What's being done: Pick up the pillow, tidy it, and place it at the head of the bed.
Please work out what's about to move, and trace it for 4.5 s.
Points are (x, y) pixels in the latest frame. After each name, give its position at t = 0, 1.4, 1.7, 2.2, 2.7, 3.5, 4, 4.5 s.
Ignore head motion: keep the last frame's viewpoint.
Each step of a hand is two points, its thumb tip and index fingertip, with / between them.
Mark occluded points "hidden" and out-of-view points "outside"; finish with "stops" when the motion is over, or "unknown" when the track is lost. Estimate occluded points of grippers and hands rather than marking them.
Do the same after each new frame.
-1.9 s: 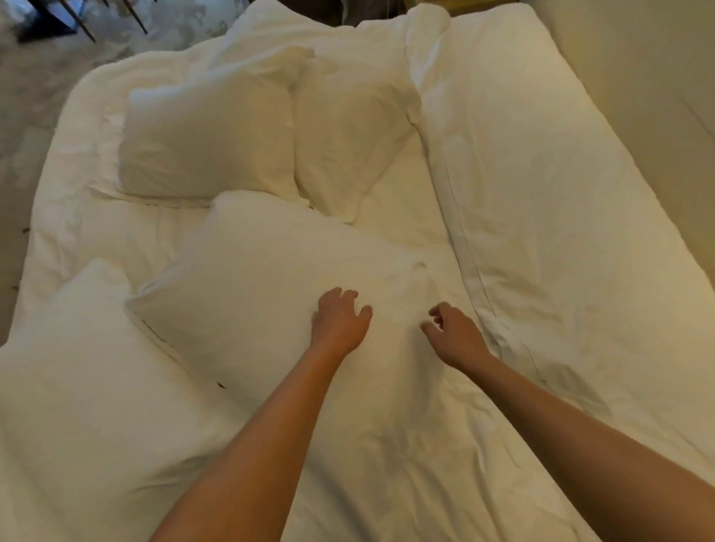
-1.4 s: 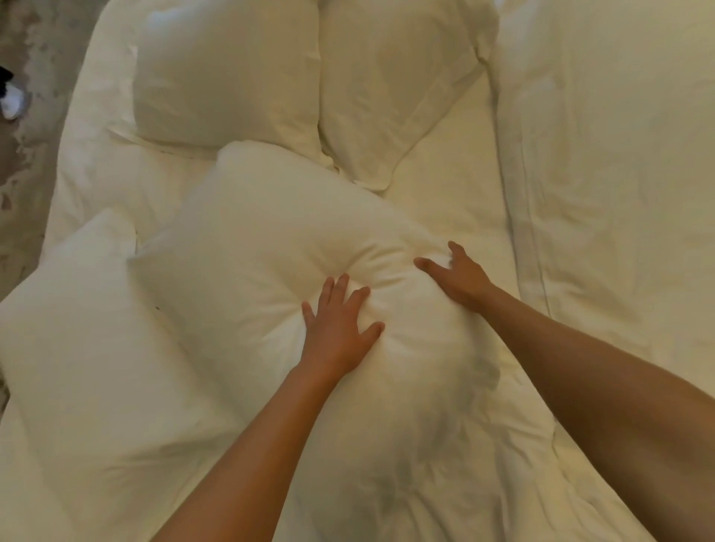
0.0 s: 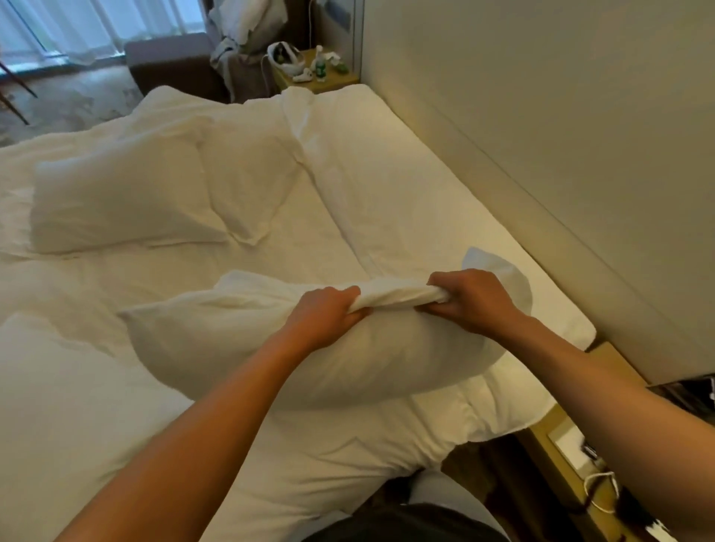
large white pillow: (335, 341) (446, 328) (419, 337) (402, 337) (413, 332) (413, 332) (421, 312) (519, 246)
left hand: (370, 309)/(351, 306) (458, 263)/(449, 271) (403, 287)/(391, 293) (367, 279)/(358, 291) (343, 299)/(340, 316) (328, 295)/(328, 312) (342, 241)/(339, 258) (444, 170)/(441, 186)
right hand: (420, 302)/(437, 302) (490, 263)/(485, 241) (461, 260)/(472, 264) (475, 250)/(488, 250) (477, 236)/(486, 241) (476, 247)/(483, 256) (510, 228)/(506, 242) (633, 211)/(620, 220)

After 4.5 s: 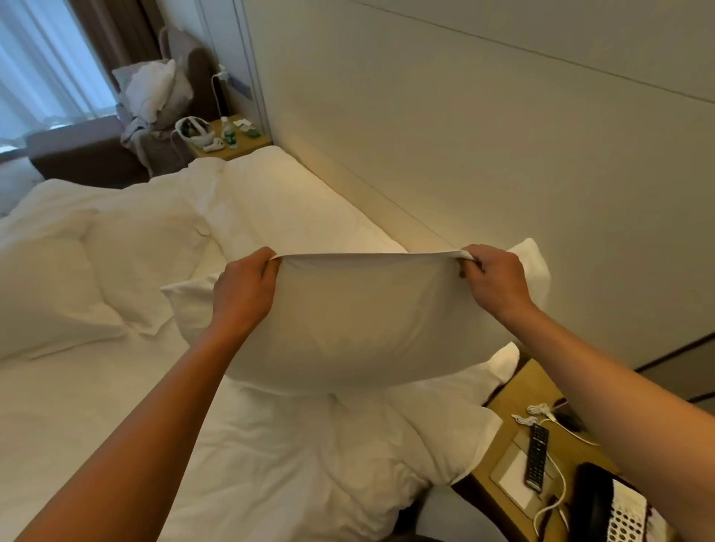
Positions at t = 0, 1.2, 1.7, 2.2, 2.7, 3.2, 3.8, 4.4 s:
large white pillow: (360, 318) (389, 313) (393, 283) (423, 254) (423, 260) (413, 290) (416, 292) (411, 280)
left hand: (271, 255)/(277, 268) (334, 253)/(338, 258) (352, 190)/(356, 195) (382, 163)/(384, 173) (371, 164)/(374, 170) (382, 205)/(380, 212) (388, 213)/(382, 222) (386, 185)/(386, 194)
right hand: (468, 260)/(458, 271) (473, 246)/(465, 253) (494, 222)/(489, 233) (519, 219)/(515, 231) (502, 217)/(505, 235) (483, 242)/(483, 257) (485, 252)/(489, 260) (481, 231)/(479, 247)

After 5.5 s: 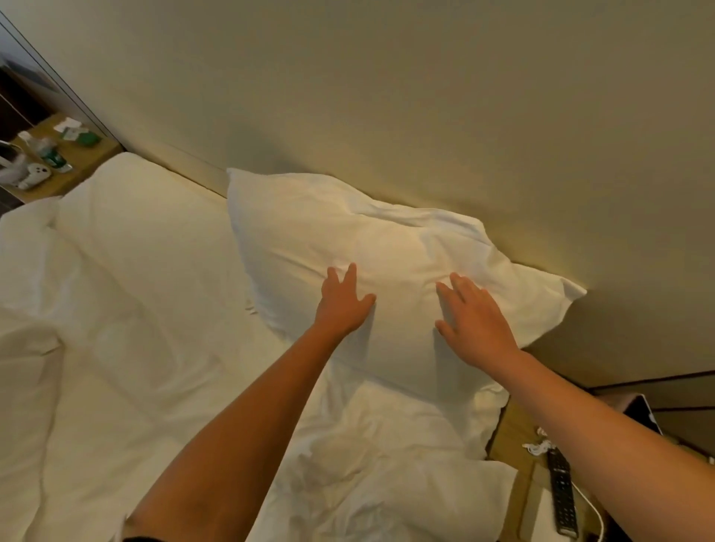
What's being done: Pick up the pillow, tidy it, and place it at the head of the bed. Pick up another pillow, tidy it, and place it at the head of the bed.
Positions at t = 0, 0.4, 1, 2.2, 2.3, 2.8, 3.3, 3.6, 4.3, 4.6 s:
large white pillow: (391, 279) (376, 299) stops
left hand: (373, 294)/(349, 265) (385, 321)/(368, 303) outside outside outside outside outside outside outside unknown
right hand: (436, 319)/(442, 283) (448, 337)/(449, 306) (415, 533)/(402, 483) outside outside outside outside outside outside outside

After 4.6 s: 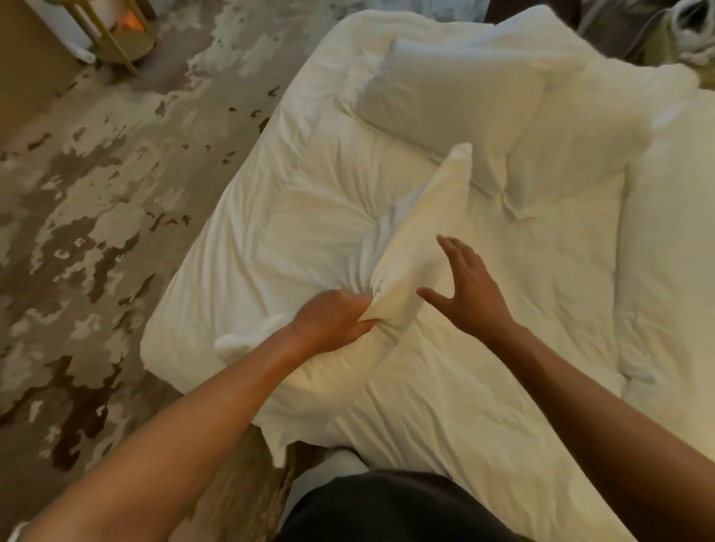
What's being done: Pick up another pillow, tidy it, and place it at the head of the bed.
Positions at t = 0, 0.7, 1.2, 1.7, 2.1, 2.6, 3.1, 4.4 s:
white pillow: (357, 307) (481, 373) (587, 416) (696, 477) outside outside outside outside
left hand: (376, 317)/(363, 309) (475, 341)/(459, 325) (509, 325)/(503, 305) (685, 364)/(671, 356) outside/(714, 397) outside/(698, 419) (708, 416)/(695, 423) outside
right hand: (419, 290)/(443, 238) (531, 340)/(555, 343) (564, 352)/(604, 391) outside outside outside outside outside

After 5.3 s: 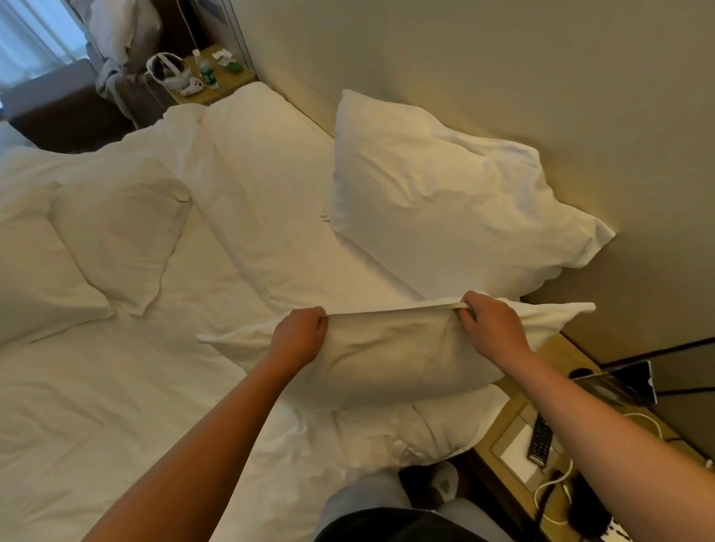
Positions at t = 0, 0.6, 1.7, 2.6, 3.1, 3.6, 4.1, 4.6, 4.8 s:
white pillow: (391, 355) (387, 330) (390, 291) (392, 295) (408, 277) (385, 286) (392, 264) stops
left hand: (318, 314)/(320, 329) (310, 249)/(313, 261) (332, 166)/(336, 176) (349, 273)/(324, 267) (393, 230)/(359, 232) (360, 244)/(330, 238) (386, 249)/(363, 235) (399, 271)/(374, 255) (407, 283)/(385, 272)
right hand: (462, 307)/(467, 319) (463, 276)/(463, 291) (436, 251)/(433, 272) (362, 253)/(387, 241) (407, 208)/(416, 212) (371, 223)/(381, 235) (407, 232)/(416, 214) (435, 265)/(449, 253) (444, 282)/(457, 263)

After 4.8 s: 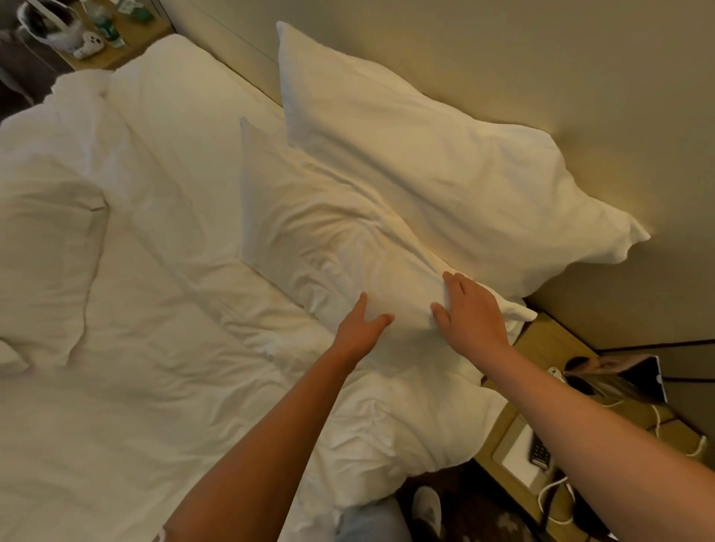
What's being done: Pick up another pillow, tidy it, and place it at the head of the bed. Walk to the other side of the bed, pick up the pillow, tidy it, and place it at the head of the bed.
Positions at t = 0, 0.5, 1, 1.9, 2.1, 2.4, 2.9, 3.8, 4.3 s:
left hand: (391, 311)/(363, 293) (351, 467)/(357, 463) outside unknown
right hand: (436, 303)/(450, 276) (462, 442)/(459, 407) outside outside outside unknown

